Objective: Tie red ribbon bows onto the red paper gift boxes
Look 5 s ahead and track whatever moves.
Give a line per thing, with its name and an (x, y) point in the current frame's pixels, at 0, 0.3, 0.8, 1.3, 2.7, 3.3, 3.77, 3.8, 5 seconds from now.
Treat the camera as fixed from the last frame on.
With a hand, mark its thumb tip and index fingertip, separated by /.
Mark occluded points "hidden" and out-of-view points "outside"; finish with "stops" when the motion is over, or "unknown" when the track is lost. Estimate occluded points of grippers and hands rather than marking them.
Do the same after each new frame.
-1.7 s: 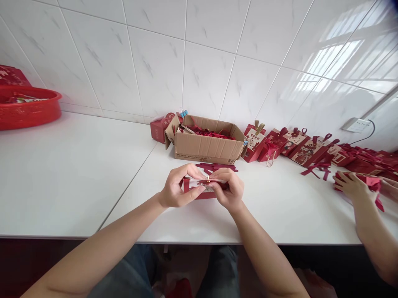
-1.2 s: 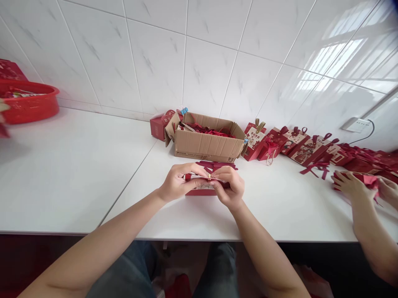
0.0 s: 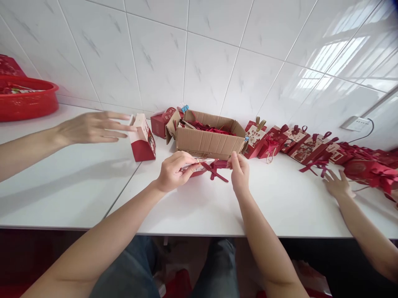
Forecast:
red gift box with cream illustrated panel: (193, 169) (197, 163) (194, 161) (198, 162) (198, 164) (197, 164) (197, 164) (197, 164) (198, 167)
red ribbon bow: (223, 164) (218, 166) (221, 160) (230, 162) (215, 171) (215, 171) (214, 172) stops
left hand: (200, 166)/(197, 167) (201, 170)/(202, 172) (201, 165)/(198, 166) (202, 169)/(200, 170) (204, 173)/(204, 173) (204, 173)/(203, 174) (204, 173)/(204, 173) (204, 173)/(204, 172) (207, 174)/(209, 167)
right hand: (232, 153)/(228, 165) (212, 159)/(213, 166) (230, 158)/(233, 163) (236, 154)/(237, 158) (213, 170)/(211, 168) (213, 169)/(212, 167) (213, 170)/(208, 170) (212, 170)/(208, 171) (213, 173)/(209, 173)

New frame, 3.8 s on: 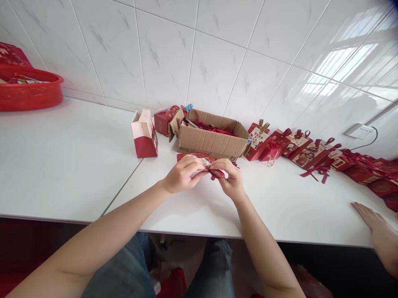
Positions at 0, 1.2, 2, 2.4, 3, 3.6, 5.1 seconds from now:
red gift box with cream illustrated panel: (200, 163) (201, 166) (202, 166) (205, 173) (212, 184) (211, 185) (275, 171)
red ribbon bow: (216, 172) (216, 175) (215, 174) (217, 166) (223, 162) (222, 161) (295, 152)
left hand: (207, 173)/(206, 172) (209, 174)/(212, 166) (207, 171)/(208, 171) (211, 170)/(207, 165) (213, 170)/(211, 169) (213, 172)/(212, 168) (208, 172)/(206, 154)
right hand: (215, 170)/(210, 171) (215, 173)/(211, 173) (218, 176)/(211, 173) (215, 172)/(220, 163) (219, 168)/(224, 165) (219, 169)/(224, 166) (287, 159)/(294, 161)

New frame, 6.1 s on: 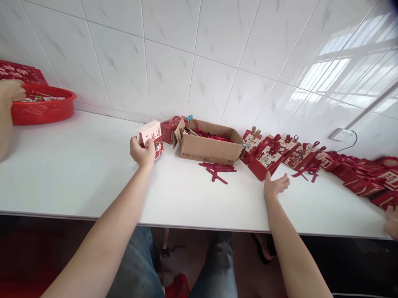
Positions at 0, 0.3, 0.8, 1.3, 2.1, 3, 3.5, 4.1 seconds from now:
pink and red gift box with cartoon couple: (153, 141) (178, 152) (197, 169) (198, 169) (196, 172) (197, 173) (196, 173) (195, 169)
red ribbon bow: hidden hidden hidden hidden hidden hidden (207, 130) (234, 149)
left hand: (151, 140)/(144, 139) (173, 140)/(171, 142) (200, 159)/(200, 156) (196, 157)/(192, 148) (197, 157)/(195, 157) (197, 158)/(194, 161) (197, 158)/(194, 160) (195, 155)/(192, 156)
right hand: (268, 172)/(287, 174) (251, 151)/(259, 144) (206, 160)/(210, 152) (209, 158)/(215, 148) (209, 159)/(207, 162) (206, 141)/(207, 140) (209, 129)/(206, 129) (241, 145)/(236, 145)

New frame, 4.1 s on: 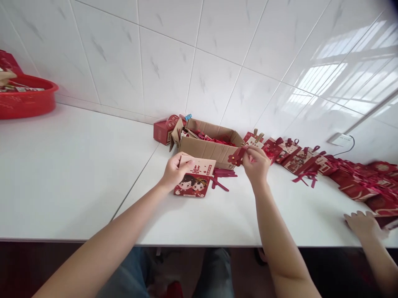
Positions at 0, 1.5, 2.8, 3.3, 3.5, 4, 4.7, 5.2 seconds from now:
pink and red gift box with cartoon couple: (195, 177) (195, 172) (203, 173) stops
red ribbon bow: (238, 156) (234, 167) (210, 170) (211, 168) (209, 168) (214, 177) (207, 184) (208, 183)
left hand: (195, 162)/(192, 162) (194, 160)/(189, 159) (205, 176)/(205, 177) (205, 175)/(204, 177) (205, 175)/(205, 176) (209, 181)/(210, 183) (202, 179)/(206, 183) (203, 181)/(205, 186)
right hand: (247, 152)/(241, 151) (235, 168)/(233, 164) (212, 176)/(218, 178) (210, 177)/(209, 175) (213, 177)/(209, 179) (215, 186)/(218, 173) (212, 185)/(209, 186) (211, 189)/(207, 193)

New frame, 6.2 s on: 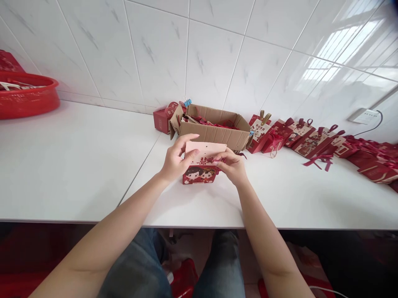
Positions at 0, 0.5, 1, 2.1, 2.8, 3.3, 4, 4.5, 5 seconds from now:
pink and red gift box with cartoon couple: (202, 163) (202, 167) (204, 169) (213, 162) (207, 153) (220, 164) (234, 230) (227, 211) (207, 163)
red ribbon bow: (213, 161) (206, 162) (208, 161) (215, 159) (221, 157) (221, 159) (236, 196) (232, 197) (208, 152)
left hand: (199, 151)/(197, 139) (201, 151)/(194, 160) (204, 154)/(198, 161) (214, 169)/(209, 162) (221, 174)/(219, 166) (211, 163)/(208, 166) (229, 181)/(218, 172) (246, 208)/(245, 183) (203, 156)/(208, 151)
right hand: (213, 162)/(214, 162) (205, 164)/(208, 163) (209, 160)/(212, 161) (219, 154)/(227, 160) (228, 148)/(234, 158) (236, 155)/(241, 161) (243, 213)/(246, 204) (238, 214)/(239, 219) (213, 157)/(210, 158)

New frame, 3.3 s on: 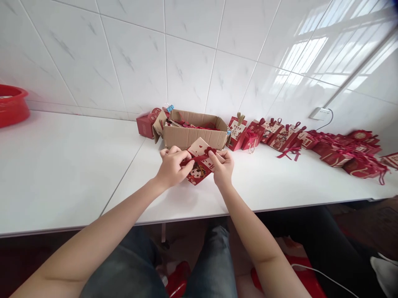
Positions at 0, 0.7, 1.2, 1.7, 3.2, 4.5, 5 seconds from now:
pink and red gift box with cartoon couple: (200, 161) (208, 209) (201, 194) (188, 161) stops
red ribbon bow: (200, 156) (206, 181) (202, 182) (188, 151) (181, 161) (182, 164) (182, 169)
left hand: (192, 161)/(190, 164) (196, 168)/(189, 163) (209, 187)/(211, 170) (183, 155)/(188, 150) (186, 161)/(190, 158) (186, 163)/(191, 162) (182, 166)/(190, 167)
right hand: (211, 152)/(218, 157) (213, 195)/(217, 188) (211, 197)/(209, 198) (192, 155)/(190, 156) (192, 164)/(188, 164) stops

